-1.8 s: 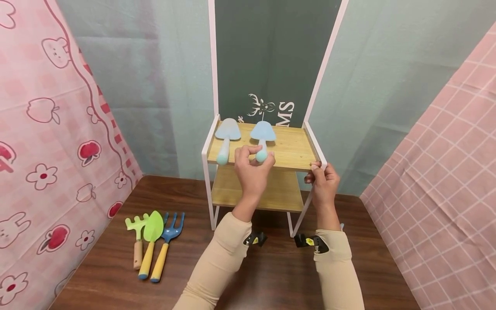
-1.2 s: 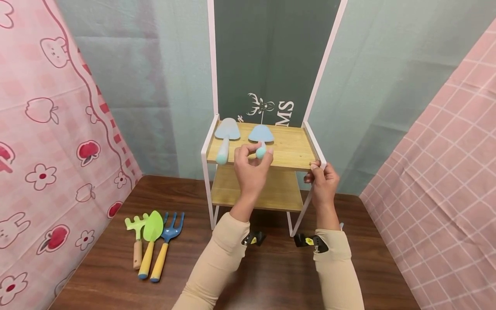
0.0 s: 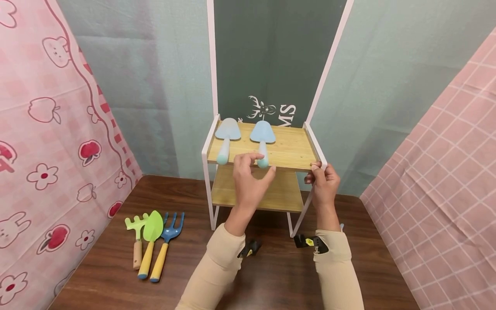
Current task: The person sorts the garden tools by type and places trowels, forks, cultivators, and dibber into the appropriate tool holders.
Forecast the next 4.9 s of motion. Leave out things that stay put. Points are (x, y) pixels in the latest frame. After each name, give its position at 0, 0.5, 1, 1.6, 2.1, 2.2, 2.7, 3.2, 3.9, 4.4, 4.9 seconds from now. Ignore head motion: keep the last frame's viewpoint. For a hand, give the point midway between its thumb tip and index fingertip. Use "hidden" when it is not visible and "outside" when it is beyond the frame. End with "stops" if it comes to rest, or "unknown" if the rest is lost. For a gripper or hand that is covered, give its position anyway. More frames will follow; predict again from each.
left hand: (274, 164) (273, 178) (270, 196) (260, 212) (244, 229) (240, 230) (219, 236) (202, 245) (186, 254) (175, 255) (169, 258)

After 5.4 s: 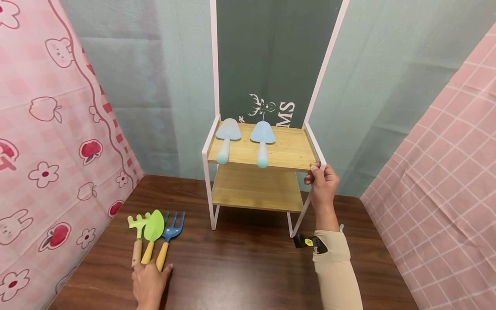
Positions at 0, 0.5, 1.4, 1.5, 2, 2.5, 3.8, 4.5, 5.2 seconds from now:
blue garden fork with yellow handle: (166, 244) (166, 244) (163, 231) (160, 230) (158, 231) (165, 233) (192, 236) (199, 233) (202, 231)
left hand: (165, 268) (161, 275) (157, 255) (155, 255) (153, 256) (158, 264) (181, 271) (189, 269) (194, 266)

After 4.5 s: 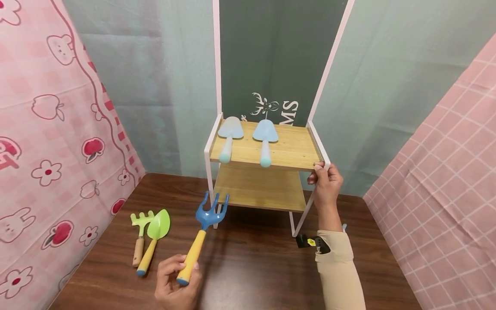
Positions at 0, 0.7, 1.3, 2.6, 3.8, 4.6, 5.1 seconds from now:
blue garden fork with yellow handle: (202, 232) (206, 231) (212, 220) (222, 197) (227, 186) stops
left hand: (192, 268) (197, 265) (205, 254) (222, 220) (229, 204) stops

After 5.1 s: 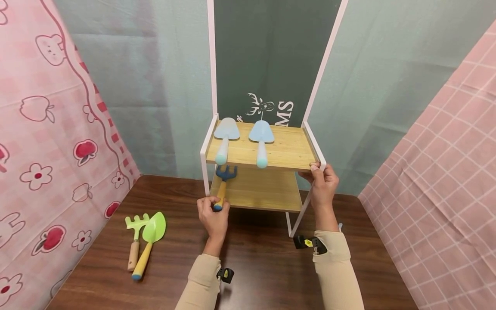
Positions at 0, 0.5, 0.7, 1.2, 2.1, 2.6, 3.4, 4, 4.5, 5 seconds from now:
left hand: (225, 203) (224, 205) (224, 204) (222, 208) (220, 216) (214, 228) (201, 242) (185, 252) (176, 256) (163, 263)

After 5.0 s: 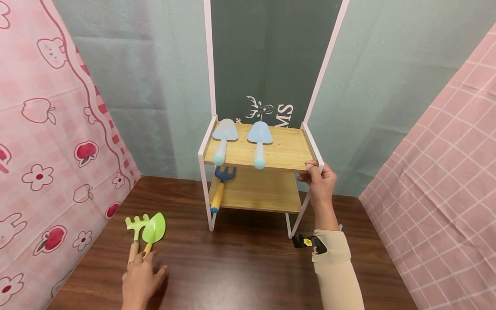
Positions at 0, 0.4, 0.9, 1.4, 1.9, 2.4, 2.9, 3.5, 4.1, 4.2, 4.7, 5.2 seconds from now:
green trowel with yellow handle: (150, 244) (150, 244) (150, 244) (150, 244) (149, 244) (148, 244) (147, 245) (144, 239) (157, 236) (159, 234) (160, 232) (163, 229)
left hand: (162, 264) (155, 266) (143, 266) (143, 269) (144, 271) (136, 269) (136, 263) (134, 261) (146, 260) (148, 259) (150, 258) (154, 259)

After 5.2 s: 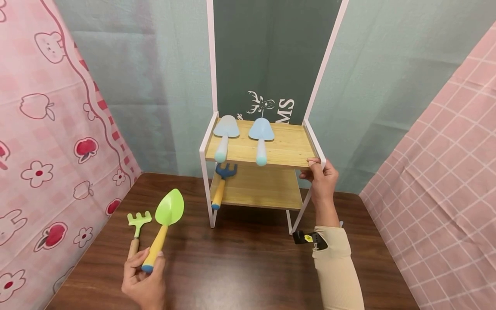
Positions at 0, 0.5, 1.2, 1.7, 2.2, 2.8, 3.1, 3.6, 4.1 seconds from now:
green trowel with yellow handle: (164, 226) (176, 228) (185, 226) (190, 227) (198, 223) (212, 213) (219, 211) (232, 205) (240, 201)
left hand: (155, 256) (164, 258) (175, 257) (179, 260) (187, 254) (203, 240) (211, 236) (226, 229) (238, 222)

